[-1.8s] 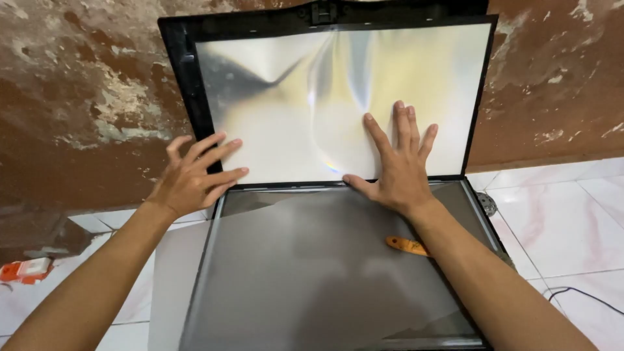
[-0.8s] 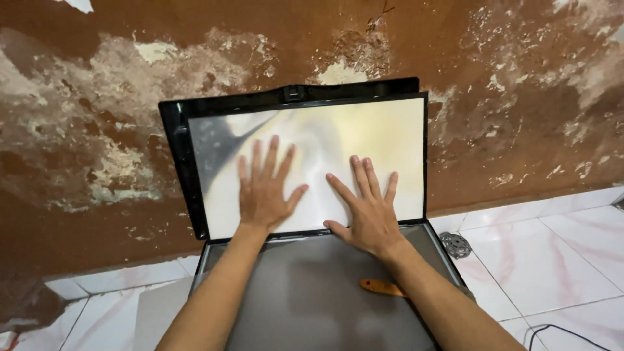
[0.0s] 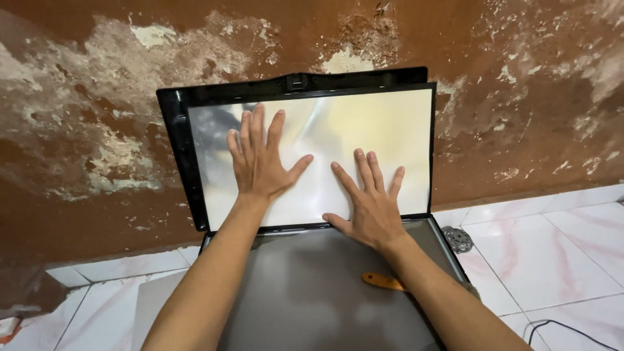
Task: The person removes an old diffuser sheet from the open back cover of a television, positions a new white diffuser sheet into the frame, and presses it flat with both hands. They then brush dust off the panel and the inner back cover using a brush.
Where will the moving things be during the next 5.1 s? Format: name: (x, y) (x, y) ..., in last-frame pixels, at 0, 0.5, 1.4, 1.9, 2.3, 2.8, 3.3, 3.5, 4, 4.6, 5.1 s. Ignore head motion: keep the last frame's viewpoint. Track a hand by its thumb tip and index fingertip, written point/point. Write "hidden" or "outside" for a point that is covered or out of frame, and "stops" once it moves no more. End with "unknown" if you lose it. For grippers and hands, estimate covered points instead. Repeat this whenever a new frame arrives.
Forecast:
left hand: (310, 157)/(282, 113) (311, 154)/(286, 112) (345, 139)/(348, 102) (398, 144)/(406, 101) (403, 197)/(421, 148) (414, 197)/(428, 162) (413, 201)/(425, 176) (412, 202)/(424, 176) (416, 203)/(424, 174) (419, 192)/(431, 170) (418, 197)/(423, 178)
right hand: (324, 213)/(333, 164) (323, 215)/(332, 164) (341, 189)/(349, 157) (380, 173)/(416, 144) (427, 175)/(443, 171) (419, 200)/(427, 194) (420, 193)/(426, 195) (420, 198)/(426, 194) (419, 206)/(424, 196) (418, 194)/(422, 198) (418, 194)/(423, 197)

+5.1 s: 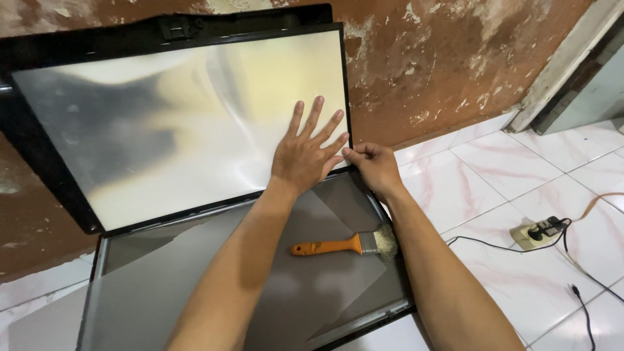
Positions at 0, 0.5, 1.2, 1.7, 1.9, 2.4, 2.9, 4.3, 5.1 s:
orange-handled paintbrush: (348, 245) (348, 245) (348, 245) (348, 245) (348, 245) (348, 245) (342, 251) (371, 287) (368, 292)
white translucent diffuser sheet: (190, 283) (190, 283) (190, 283) (190, 283) (190, 283) (190, 283) (200, 338) outside outside
left hand: (344, 156)/(346, 134) (343, 158)/(347, 132) (349, 160)/(356, 121) (346, 161)/(356, 116) (345, 157)/(353, 117) outside/(208, 344) outside outside outside
right hand: (343, 152)/(349, 155) (342, 156)/(350, 156) (346, 161)/(349, 155) (353, 165)/(354, 155) (353, 160)/(359, 149) (345, 180)/(355, 176) (334, 288)/(332, 276) (367, 314)/(356, 295) (369, 329)/(351, 284)

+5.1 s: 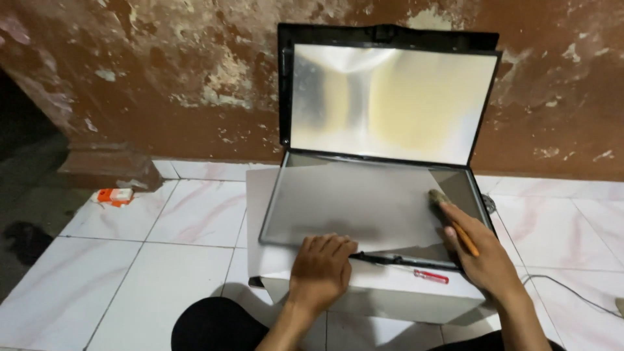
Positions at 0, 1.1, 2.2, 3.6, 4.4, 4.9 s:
orange-handled paintbrush: (451, 220) (406, 213) (302, 187) (310, 189) (277, 156) (359, 203)
white translucent diffuser sheet: (346, 211) (341, 171) stops
left hand: (346, 260)/(354, 244) (339, 259)/(346, 238) (339, 258)/(343, 242) (335, 245)/(338, 221) (334, 255)/(340, 231) (338, 256)/(343, 231)
right hand: (446, 234)/(442, 207) (398, 210)/(395, 196) (305, 192)/(288, 179) (298, 189)/(294, 191) (274, 161)/(265, 154) (356, 204)/(340, 189)

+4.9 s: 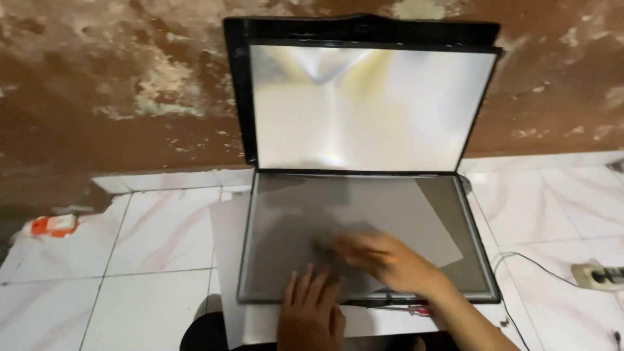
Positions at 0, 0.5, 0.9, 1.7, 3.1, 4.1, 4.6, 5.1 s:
orange-handled paintbrush: (356, 253) (492, 279) (469, 269) (451, 265) hidden hidden hidden hidden
white translucent diffuser sheet: (331, 239) (342, 201) (356, 188) (379, 188) (369, 109) (365, 100) (366, 114) (369, 117)
left hand: (337, 310)/(339, 280) (330, 219)/(339, 214) (337, 191)/(346, 187) (370, 150)/(372, 136) (257, 84)/(246, 77) (265, 57)/(243, 15) (268, 62)/(272, 54) (269, 61)/(270, 49)
right hand: (354, 261)/(333, 243) (489, 277)/(473, 271) (465, 268)/(453, 274) (508, 182)/(491, 177) (484, 90)/(491, 94) (476, 56)/(496, 33) (474, 66)/(475, 57) (475, 62)/(477, 57)

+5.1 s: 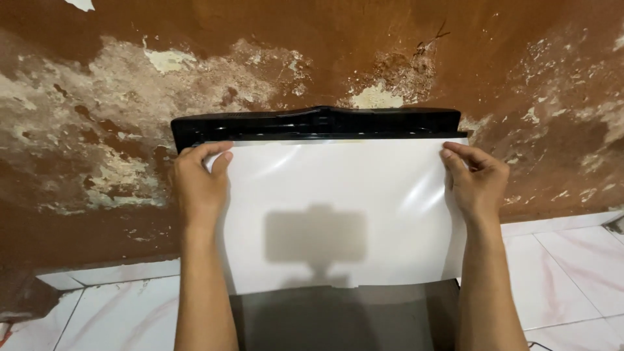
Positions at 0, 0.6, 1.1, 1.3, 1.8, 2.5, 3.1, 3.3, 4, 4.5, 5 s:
white translucent diffuser sheet: (338, 213) (336, 209) (338, 210) (337, 211) (335, 210) (330, 202) stops
left hand: (226, 160)/(227, 148) (230, 154)/(227, 143) (238, 154)/(225, 154) (235, 158)/(233, 156) (267, 146)/(233, 149) (268, 139)/(229, 139) (273, 143)/(248, 148) (327, 186)/(312, 162) (336, 181)/(307, 135) (334, 176)/(324, 136) (334, 172)/(326, 132)
right hand: (446, 153)/(447, 148) (441, 153)/(441, 147) (444, 151)/(445, 146) (443, 151)/(442, 145) (442, 151)/(442, 144) (439, 148)/(448, 141) (348, 187)/(418, 157) (349, 169)/(421, 150) (349, 155)/(412, 125) (328, 172)/(347, 131) (327, 169)/(340, 132)

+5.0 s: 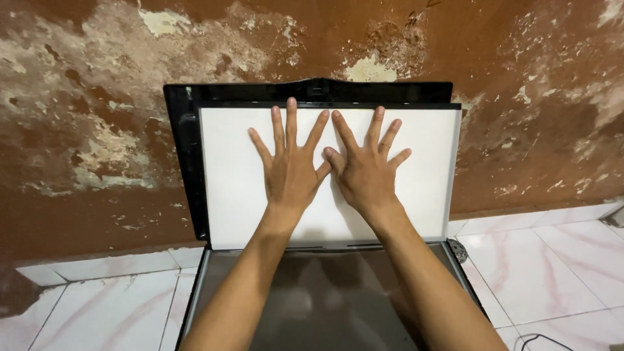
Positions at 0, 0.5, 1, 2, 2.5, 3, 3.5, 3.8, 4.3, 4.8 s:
left hand: (332, 153)/(325, 112) (327, 157)/(325, 109) (328, 155)/(322, 109) (334, 151)/(307, 106) (335, 155)/(302, 102) stops
right hand: (325, 147)/(338, 112) (320, 151)/(337, 110) (325, 156)/(341, 111) (360, 151)/(435, 119) (362, 150)/(437, 124) (367, 146)/(442, 125) (369, 152)/(442, 121) (375, 143)/(455, 116) (463, 124)/(460, 129) (450, 128)/(449, 131)

